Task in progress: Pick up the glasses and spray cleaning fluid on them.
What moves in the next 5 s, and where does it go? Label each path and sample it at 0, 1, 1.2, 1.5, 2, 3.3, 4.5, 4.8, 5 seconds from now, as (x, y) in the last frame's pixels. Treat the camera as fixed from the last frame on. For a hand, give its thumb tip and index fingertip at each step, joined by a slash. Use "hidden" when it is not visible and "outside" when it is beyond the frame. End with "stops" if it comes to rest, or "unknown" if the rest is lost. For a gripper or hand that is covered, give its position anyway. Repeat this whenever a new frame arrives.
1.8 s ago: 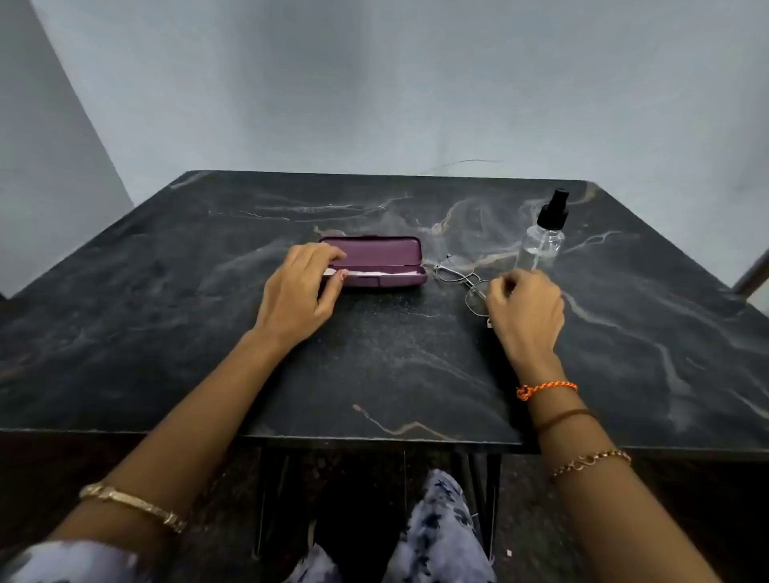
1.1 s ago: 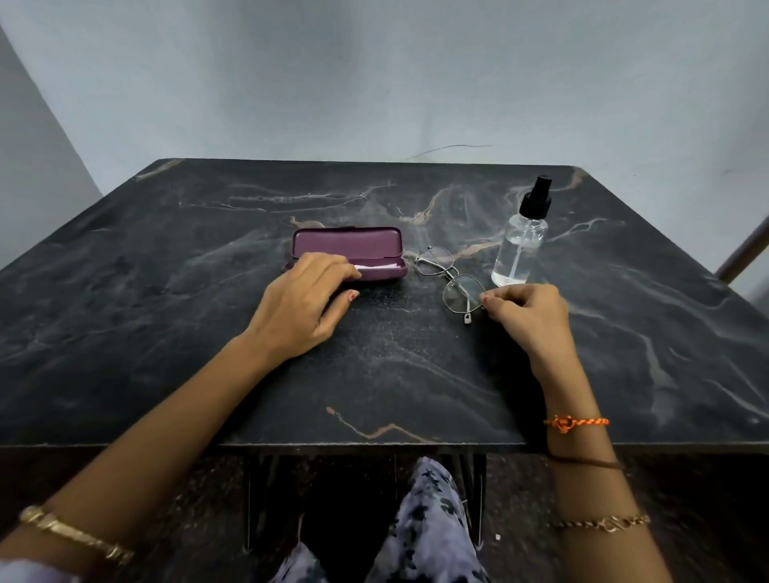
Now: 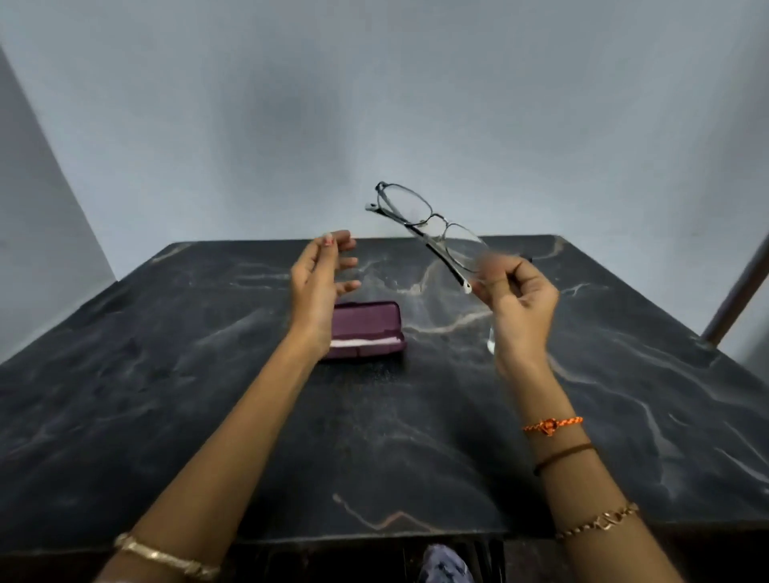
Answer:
metal-framed eyeglasses: (433, 228) (392, 246) (397, 239) (405, 238) (417, 247) (451, 262) (455, 247) stops
clear spray bottle with black nozzle: (491, 340) (491, 340) (491, 340) (491, 340) (491, 340) (491, 340) (480, 278) stops
left hand: (333, 239)/(352, 236) (338, 241)/(339, 240) (335, 240)/(336, 231) (339, 230)/(341, 216) (353, 246)/(354, 238) (385, 267)/(388, 265) (408, 249)/(410, 245) stops
right hand: (487, 262)/(482, 261) (452, 244)/(446, 242) (458, 240)/(454, 235) (468, 237)/(464, 229) (483, 234)/(481, 231) (508, 242)/(505, 221) (458, 274)/(478, 226) (457, 275)/(475, 225) (457, 278)/(471, 227)

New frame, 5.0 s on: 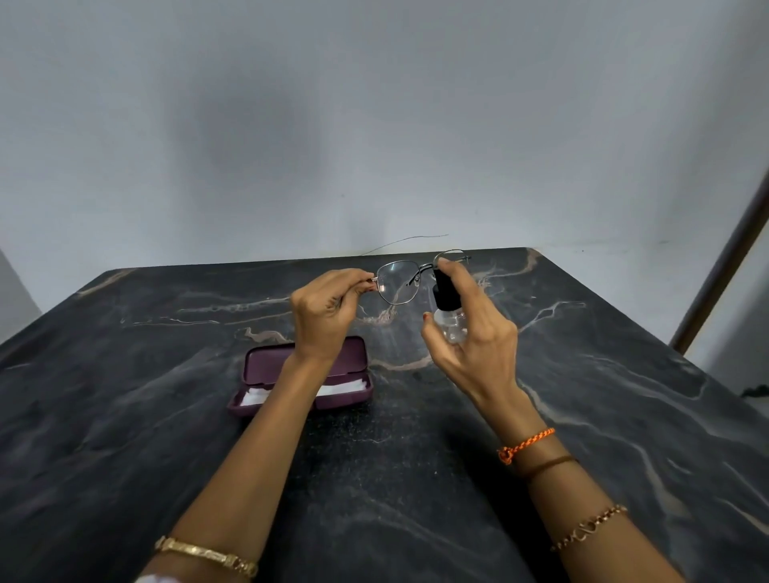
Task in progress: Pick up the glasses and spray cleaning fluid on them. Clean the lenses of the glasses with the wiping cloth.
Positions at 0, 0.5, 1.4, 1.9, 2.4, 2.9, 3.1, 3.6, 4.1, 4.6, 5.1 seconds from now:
metal-framed eyeglasses: (422, 274) (423, 275) (424, 277) (423, 276) (424, 274) (419, 265) (415, 263) (395, 249) (295, 241) (278, 253) (265, 239)
clear spray bottle with black nozzle: (449, 320) (458, 323) (458, 325) (458, 324) (510, 316) (499, 326) (489, 327) (496, 331) stops
left hand: (367, 276)/(368, 275) (367, 278)/(369, 274) (368, 278)/(370, 274) (364, 279)/(368, 275) (361, 277)/(363, 269) (357, 272)/(356, 264) (346, 270)/(345, 258) (326, 256)/(322, 244) (218, 241)/(217, 233) (211, 260)/(210, 251) (194, 238)/(195, 234)
right hand: (427, 313)/(440, 257) (435, 312)/(444, 269) (431, 315)/(449, 263) (437, 314)/(449, 257) (487, 300)/(509, 254) (476, 308)/(529, 263) (463, 312)/(515, 266) (459, 307)/(516, 271) (355, 349)/(354, 350) (337, 386)/(350, 376) (334, 376)/(340, 383)

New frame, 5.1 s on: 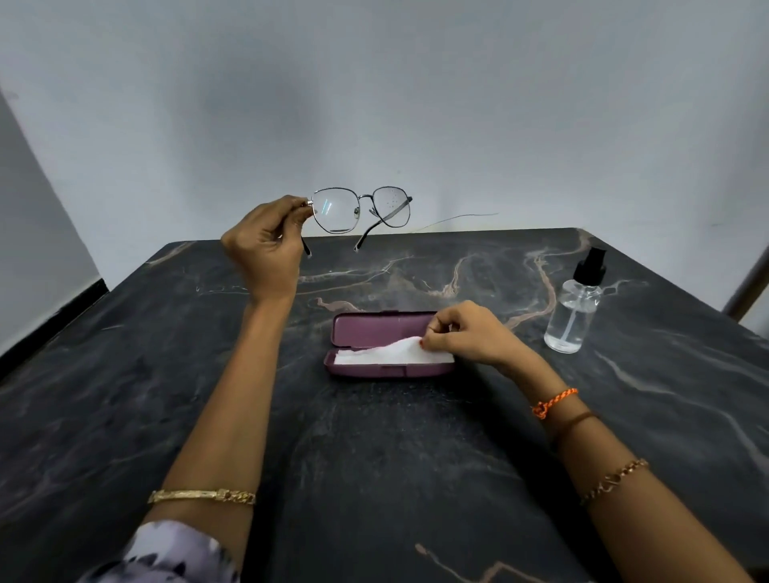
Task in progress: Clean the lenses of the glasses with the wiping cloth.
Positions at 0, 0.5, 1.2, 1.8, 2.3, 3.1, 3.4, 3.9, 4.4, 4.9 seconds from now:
metal-framed eyeglasses: (364, 207) (378, 201) (443, 236) (470, 253) (499, 271) (490, 281) (488, 272) (497, 279) (488, 272) (489, 276)
white wiping cloth: (396, 353) (437, 296) (460, 271) (484, 277) (496, 267) (489, 263) (488, 252) (497, 259) (483, 260) (491, 264)
left hand: (301, 204)/(300, 200) (314, 198)/(313, 195) (376, 242)/(376, 227) (404, 263)/(408, 251) (442, 281)/(440, 280) (427, 292)/(434, 288) (422, 292)/(430, 282) (426, 290)/(434, 283) (420, 282)/(423, 274) (419, 283)/(427, 277)
right hand: (420, 342)/(429, 348) (466, 277)/(451, 285) (514, 279)/(487, 258) (506, 269)/(510, 266) (514, 264)/(516, 263) (514, 260)/(519, 260) (513, 253)/(517, 245) (533, 245)/(535, 246) (499, 263)/(511, 245) (511, 255)/(521, 249)

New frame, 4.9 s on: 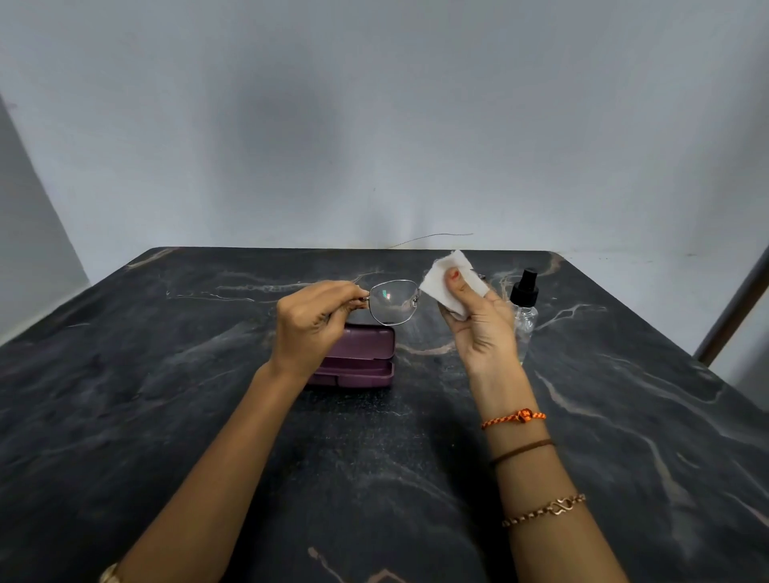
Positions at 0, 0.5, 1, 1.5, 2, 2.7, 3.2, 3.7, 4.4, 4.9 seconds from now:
metal-framed eyeglasses: (421, 293) (406, 285) (412, 279) (413, 288) (417, 288) (405, 285) (419, 274) (419, 291) (410, 292) (421, 282)
left hand: (354, 296)/(360, 291) (340, 286)/(342, 277) (342, 287)/(344, 279) (351, 289)/(349, 281) (353, 288)/(351, 283) (337, 285)/(339, 276) (349, 294)/(353, 288) (350, 294)/(355, 287) (340, 292)/(346, 285) (348, 292)/(356, 289)
right hand: (444, 274)/(452, 268) (435, 273)/(442, 264) (438, 275)/(451, 257) (436, 273)/(447, 265) (451, 271)/(455, 268) (427, 279)/(441, 270) (443, 265)/(458, 247) (443, 265)/(454, 263) (427, 282)/(443, 280) (445, 265)/(454, 257)

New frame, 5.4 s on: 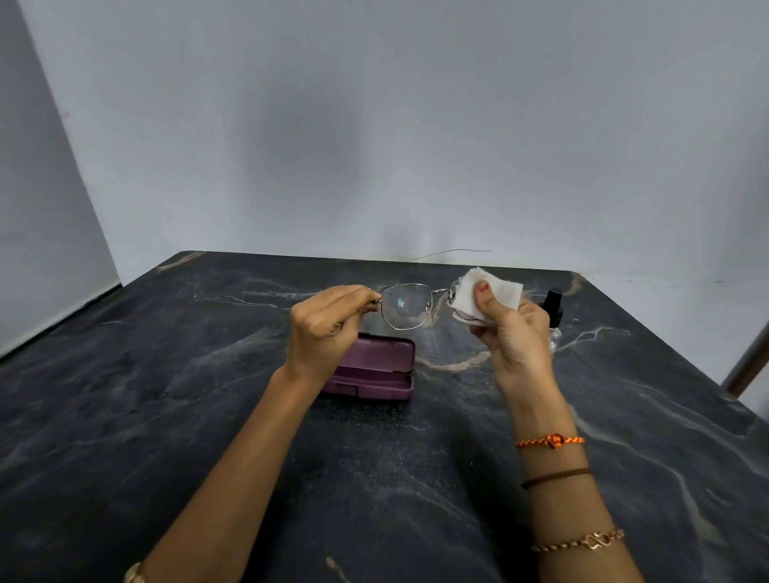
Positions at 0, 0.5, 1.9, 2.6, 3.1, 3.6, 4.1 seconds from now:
metal-framed eyeglasses: (439, 298) (410, 276) (461, 292) (464, 291) (461, 280) (453, 272) (466, 279)
white wiping cloth: (484, 297) (485, 299) (429, 303) (429, 308) (429, 307) (433, 292) (438, 304)
left hand: (365, 299)/(372, 296) (340, 282)/(342, 264) (385, 301)/(391, 301) (388, 300)/(387, 297) (386, 296)/(387, 289) (385, 306)/(393, 298) (388, 294)/(389, 287)
right hand: (472, 282)/(477, 287) (494, 281)/(482, 285) (422, 294)/(421, 293) (415, 298)/(415, 295) (421, 292)/(416, 299) (431, 284)/(426, 281) (418, 293)/(422, 287)

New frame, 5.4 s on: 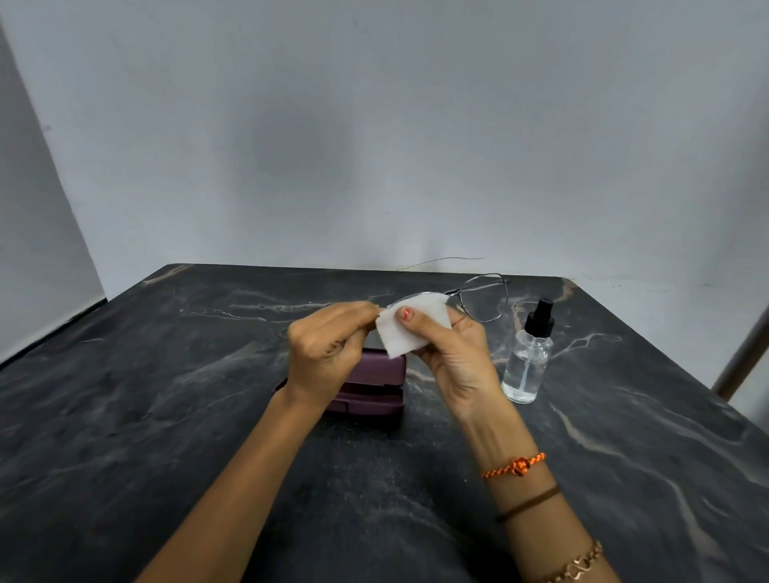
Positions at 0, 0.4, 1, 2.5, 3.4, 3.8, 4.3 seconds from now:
white wiping cloth: (413, 323) (424, 320) (423, 323) (426, 324) (432, 330) (424, 325) (435, 326)
left hand: (363, 309)/(379, 308) (376, 315)/(390, 319) (371, 313)/(378, 309) (366, 315)/(376, 310) (372, 317)/(382, 313) (369, 316)/(386, 318) (382, 310)/(386, 311)
right hand: (400, 315)/(398, 303) (405, 309)/(411, 300) (413, 307)/(419, 302) (403, 314)/(411, 306) (411, 315)/(420, 309) (402, 312)/(408, 307) (410, 318)/(414, 318)

